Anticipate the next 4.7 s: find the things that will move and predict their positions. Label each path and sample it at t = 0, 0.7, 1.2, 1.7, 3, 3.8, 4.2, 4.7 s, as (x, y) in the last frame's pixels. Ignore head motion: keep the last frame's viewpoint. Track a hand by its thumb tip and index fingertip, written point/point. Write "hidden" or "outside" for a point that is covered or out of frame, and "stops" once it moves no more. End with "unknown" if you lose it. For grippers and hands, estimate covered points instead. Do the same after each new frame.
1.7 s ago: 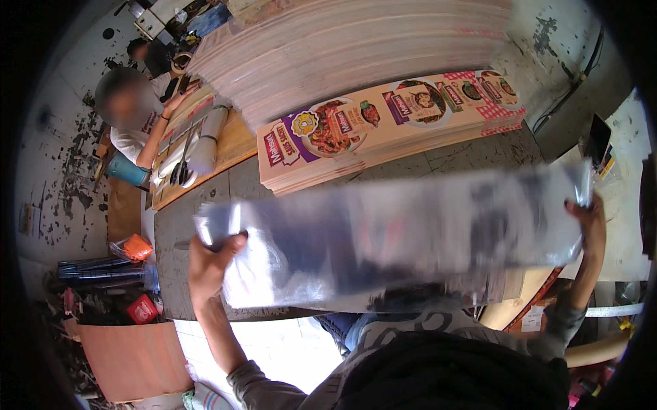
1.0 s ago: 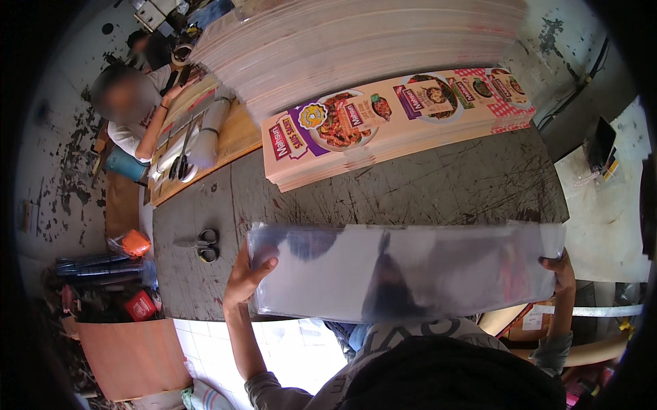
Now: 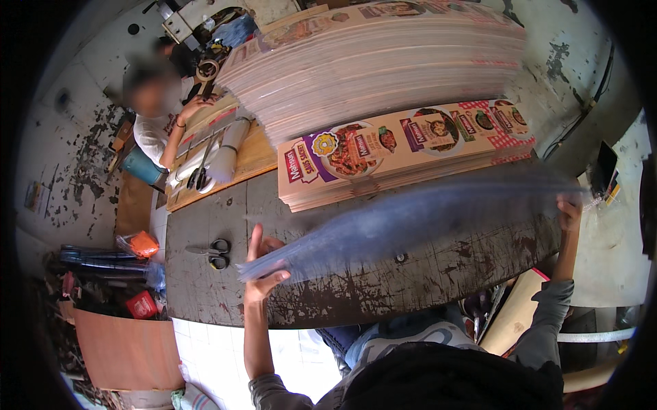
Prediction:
stack of clear plastic sleeves: (421, 217) (420, 204) (428, 246) (422, 245) stops
left hand: (287, 276)/(257, 225) (277, 243)/(273, 237) (303, 255)/(297, 255) (294, 255)/(284, 246) (395, 242)/(385, 206) (376, 240)/(386, 225) (381, 241)/(386, 234) (385, 246)/(389, 242)
right hand: (558, 203)/(561, 183) (552, 198)/(555, 178) (542, 204)/(539, 192) (562, 183)/(563, 170) (410, 131)/(415, 104) (413, 129)/(427, 85) (415, 141)/(444, 104) (431, 121)/(447, 91)

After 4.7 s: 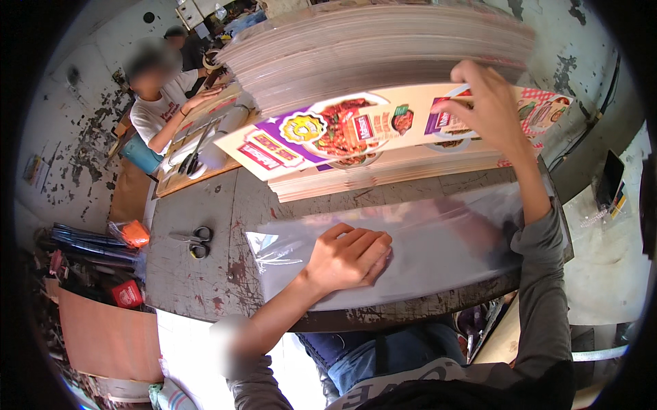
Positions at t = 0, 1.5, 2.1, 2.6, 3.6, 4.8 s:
printed Mahsuri sauce card: (413, 118) (413, 186) stops
clear plastic sleeve: (417, 246) (410, 263) (399, 271) stops
left hand: (379, 246)/(384, 241) (317, 242)/(311, 222) (270, 231)/(258, 228) (267, 244)/(258, 231) (267, 239)/(260, 234) (267, 235)/(260, 232)
right hand: (436, 108)/(454, 78) (431, 173)/(447, 151) (431, 173)/(445, 152) (428, 170)/(444, 152) (433, 171)/(446, 150) (427, 170)/(448, 152)

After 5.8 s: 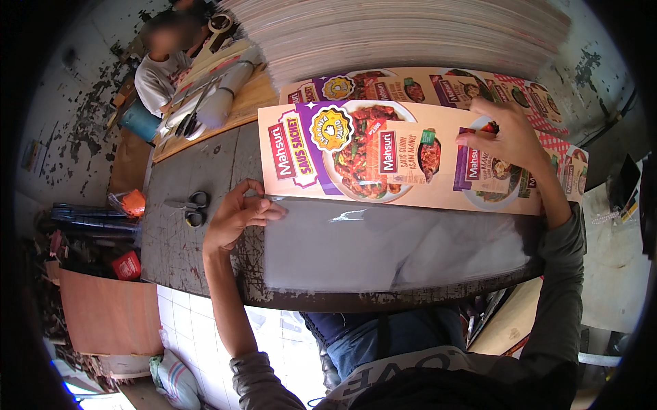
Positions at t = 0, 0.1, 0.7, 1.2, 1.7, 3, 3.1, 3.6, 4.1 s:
printed Mahsuri sauce card: (443, 154) (443, 154) (440, 165) (439, 173) (436, 198) (432, 220) (433, 224) stops
clear plastic sleeve: (416, 244) (415, 244) (419, 241) (422, 242) (427, 239) (432, 223) stops
left hand: (270, 199)/(263, 195) (270, 198)/(264, 194) (268, 202)/(262, 195) (263, 201)/(259, 193) (262, 194)/(257, 186) (327, 226)/(306, 185) (328, 228)/(307, 189) (300, 204)/(291, 195) (290, 195)/(282, 194)
right hand: (464, 139)/(474, 120) (464, 140)/(475, 121) (457, 150)/(472, 125) (452, 157)/(468, 138) (453, 169)/(459, 149) (518, 213)/(534, 164) (519, 214)/(535, 169) (528, 188)/(537, 169) (535, 175)/(542, 174)

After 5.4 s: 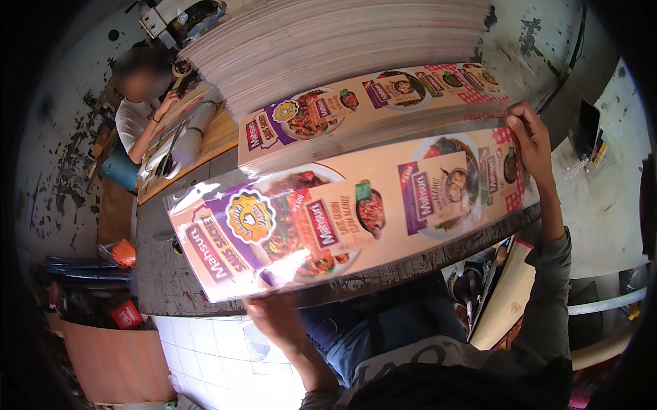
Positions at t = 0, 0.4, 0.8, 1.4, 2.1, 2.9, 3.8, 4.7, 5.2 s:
printed Mahsuri sauce card: (385, 203) (348, 203) (295, 202) (155, 229) (175, 219) (173, 215) (172, 199) (178, 195) (178, 195)
black-handled scissors: (177, 246) (177, 246) (177, 246) (177, 246) (177, 246) (174, 279) (179, 273) stops
clear plastic sleeve: (385, 203) (348, 203) (295, 202) (155, 229) (175, 219) (173, 215) (172, 199) (178, 195) (178, 195)
left hand: (246, 308)/(245, 274) (345, 252)/(349, 223) (264, 258)/(269, 233) (122, 268)/(127, 258) (143, 242)/(146, 234) (172, 291)/(162, 264) (189, 219)/(182, 199) (340, 223)/(325, 186) (337, 215)/(312, 200)
right hand: (511, 116)/(511, 120) (494, 105)/(491, 100) (547, 130)/(527, 121) (487, 175)/(484, 145) unknown

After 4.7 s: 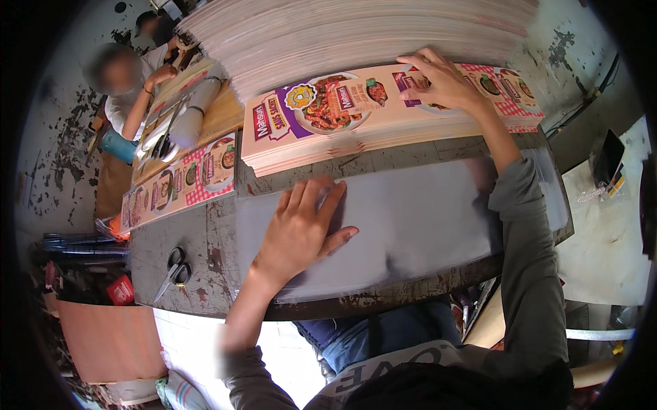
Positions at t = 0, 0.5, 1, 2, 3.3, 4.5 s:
printed Mahsuri sauce card: (392, 92) (392, 90) (397, 99) (386, 88) (185, 120) (383, 155)
clear plastic sleeve: (406, 225) (402, 225) (399, 225) (398, 225) (392, 235) (393, 244)
left hand: (354, 232)/(341, 188) (352, 221)/(325, 204) (345, 212)/(326, 202) (342, 212)/(330, 201) (332, 202)/(331, 198) (318, 235)/(309, 212)
right hand: (404, 96)/(404, 59) (402, 94)/(407, 61) (409, 104)/(417, 67) (404, 80)/(404, 45) (184, 102)/(200, 74) (394, 139)/(400, 111)

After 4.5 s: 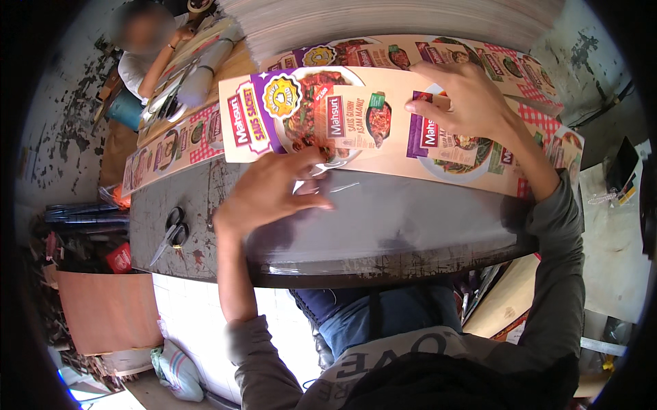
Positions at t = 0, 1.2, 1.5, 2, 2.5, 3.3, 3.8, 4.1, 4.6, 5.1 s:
printed Mahsuri sauce card: (400, 121) (436, 102) (436, 104) (438, 102) (442, 103) (447, 102) (446, 110) (443, 119) (453, 96) (457, 95)
clear plastic sleeve: (406, 215) (391, 202) (393, 202) (397, 200) (396, 202) (394, 201) (396, 204) (395, 205) (395, 193) (397, 186)
left hand: (326, 201)/(318, 175) (256, 162)/(250, 145) (256, 162)/(250, 145) (256, 155)/(248, 134) (257, 153)/(248, 137) (257, 153)/(245, 142) (256, 154)/(244, 147) (234, 133)/(237, 127) (267, 133)/(271, 133) (259, 126)/(265, 129)
right hand: (414, 106)/(421, 79) (440, 85)/(446, 58) (441, 86)/(445, 59) (445, 83)/(442, 51) (454, 88)/(450, 53) (459, 87)/(457, 60) (456, 97)/(453, 69) (451, 102)/(447, 75) (457, 75)/(465, 62) (449, 68)/(468, 62)

